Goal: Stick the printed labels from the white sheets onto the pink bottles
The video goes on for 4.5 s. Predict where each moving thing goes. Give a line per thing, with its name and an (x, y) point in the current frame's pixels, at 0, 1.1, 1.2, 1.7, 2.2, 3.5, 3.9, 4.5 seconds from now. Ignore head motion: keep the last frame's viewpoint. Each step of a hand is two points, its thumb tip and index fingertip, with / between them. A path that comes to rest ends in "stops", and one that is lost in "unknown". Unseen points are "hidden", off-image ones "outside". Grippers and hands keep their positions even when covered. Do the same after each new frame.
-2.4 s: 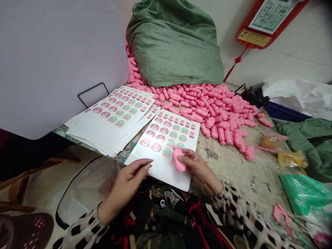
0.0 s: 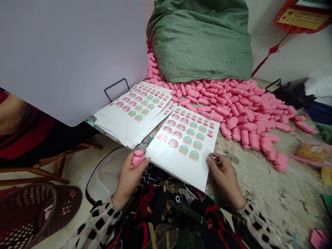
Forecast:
pink plastic bottle: (138, 159) (138, 161) (146, 167) (162, 172) (128, 152) (113, 121) (138, 129) (206, 140)
white sheet of round labels: (183, 145) (185, 143) (186, 143) (181, 146) (150, 134) (131, 105) stops
small metal blade tool: (212, 157) (218, 169) (218, 168) (219, 167) (219, 165) (219, 168) (219, 156) (216, 141)
left hand: (149, 158)/(145, 152) (152, 161)/(146, 154) (160, 166)/(155, 158) (175, 171)/(175, 161) (140, 156)/(139, 148) (128, 120)/(126, 119) (149, 136)/(144, 129) (209, 145)/(207, 143)
right hand: (210, 159)/(211, 155) (213, 170)/(219, 171) (217, 169)/(223, 174) (201, 174)/(204, 180) (217, 166)/(219, 174) (214, 168)/(214, 170) (219, 157)/(217, 157) (217, 141)/(216, 143)

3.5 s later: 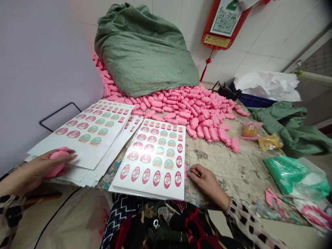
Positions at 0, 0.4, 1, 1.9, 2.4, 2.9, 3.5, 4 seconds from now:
pink plastic bottle: (56, 163) (93, 163) (176, 147) stops
pink oval label: (180, 148) (180, 148) (180, 148) (180, 148) (180, 148) (180, 148) (180, 148) (186, 143)
small metal blade tool: (193, 170) (190, 159) (185, 145) (185, 146) (185, 146) (184, 143) (183, 143) (191, 139)
left hand: (81, 154)/(80, 153) (110, 167)/(105, 159) (179, 151)/(178, 149) (177, 153)/(179, 142) stops
right hand: (189, 172)/(191, 174) (191, 160)/(189, 160) (187, 145)/(186, 146) (186, 145)/(186, 146) (186, 146)/(186, 148) (184, 143)/(185, 145) (182, 144)/(185, 145) (191, 140)/(193, 142)

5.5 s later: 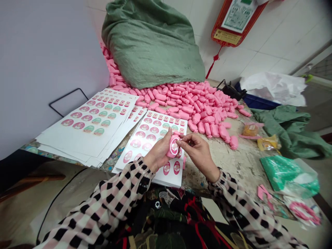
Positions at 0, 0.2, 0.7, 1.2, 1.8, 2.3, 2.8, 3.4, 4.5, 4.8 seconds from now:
pink plastic bottle: (174, 146) (174, 146) (174, 146) (173, 147) (173, 146) (173, 147) (173, 146) (174, 147) (176, 149) (181, 153)
pink oval label: (174, 146) (174, 146) (174, 146) (174, 147) (173, 147) (173, 147) (174, 147) (174, 147) (176, 148) (181, 153)
small metal blade tool: (181, 140) (180, 140) (180, 140) (180, 140) (179, 141) (179, 141) (179, 141) (179, 141) (195, 144) (187, 142)
left hand: (172, 127)/(182, 137) (172, 128)/(181, 137) (172, 129)/(180, 137) (171, 128)/(180, 137) (171, 129)/(180, 138) (171, 129)/(180, 137) (171, 130)/(181, 138) (172, 128)/(182, 138) (182, 158)/(184, 147) (189, 160)/(189, 151)
right hand: (179, 142)/(182, 143) (179, 142)/(182, 143) (181, 141)/(183, 143) (181, 143)/(182, 144) (180, 144)/(181, 145) (180, 144)/(181, 144) (180, 144)/(181, 145) (180, 144)/(182, 144) (192, 145)/(194, 145) (185, 145)/(190, 140)

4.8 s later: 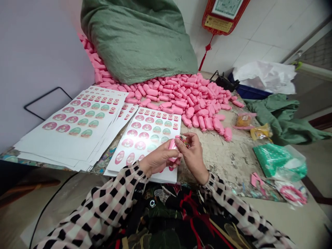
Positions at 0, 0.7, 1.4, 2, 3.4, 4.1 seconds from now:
pink plastic bottle: (174, 150) (167, 147) (69, 208) hidden hidden hidden
pink plastic bottle: hidden hidden (186, 122) (187, 121) (165, 160) (170, 154)
pink oval label: (174, 149) (166, 147) (72, 205) hidden hidden hidden
small metal blade tool: (180, 138) (175, 141) (190, 126) (193, 124) hidden (179, 147)
left hand: (182, 157)/(182, 147) (166, 135)/(171, 148) (86, 199)/(80, 198) (105, 191)/(115, 182) (164, 158)/(165, 150) (171, 159)/(170, 152)
right hand: (178, 141)/(184, 136) (167, 145)/(180, 133) (189, 128)/(189, 122) (188, 125)/(190, 122) (169, 165)/(172, 163) (180, 147)/(180, 148)

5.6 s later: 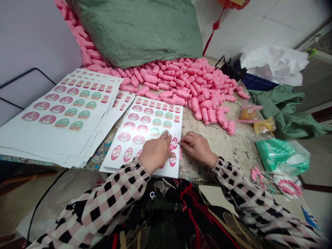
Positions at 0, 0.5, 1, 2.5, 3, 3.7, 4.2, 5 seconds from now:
pink plastic bottle: (170, 147) (170, 147) (171, 147) (170, 146) (169, 145) (162, 149) (161, 149) (162, 152)
pink oval label: (174, 143) (174, 143) (174, 143) (174, 143) (182, 136) (164, 150) (162, 150) (163, 154)
small metal blade tool: (179, 143) (179, 145) (180, 140) (178, 142) (187, 136) (169, 148) (167, 148) (170, 150)
left hand: (172, 154)/(172, 139) (172, 154)/(172, 139) (172, 154)/(172, 138) (174, 156)/(174, 135) (174, 155)/(172, 133) (157, 129)/(170, 137) (156, 128)/(171, 135) (172, 147)/(171, 141)
right hand: (181, 143)/(181, 144) (181, 145)/(180, 146) (182, 140)/(181, 141) (179, 142)/(182, 146) (187, 139)/(189, 142) (170, 148)/(175, 151) (168, 149)/(172, 151) (168, 153)/(170, 154)

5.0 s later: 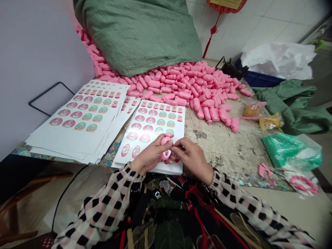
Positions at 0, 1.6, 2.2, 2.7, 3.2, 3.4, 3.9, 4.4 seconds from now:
pink plastic bottle: (201, 113) (205, 114) (161, 165) (172, 154) stops
small metal blade tool: (173, 145) hidden (180, 145) (183, 151) (183, 152) (183, 151) (183, 154) (181, 154)
left hand: (174, 142)/(174, 138) (110, 184)/(117, 183) (175, 166)/(175, 160) (173, 159)/(175, 152) (173, 160)/(175, 148) (173, 160)/(175, 148) (173, 160)/(175, 149) (175, 160)/(175, 151)
right hand: (172, 148)/(174, 150) (205, 118)/(208, 113) (182, 150)/(178, 145) (185, 152)/(185, 153) (185, 153)/(184, 155) (186, 151)/(185, 153) (184, 155)/(184, 157) (182, 155)/(185, 158)

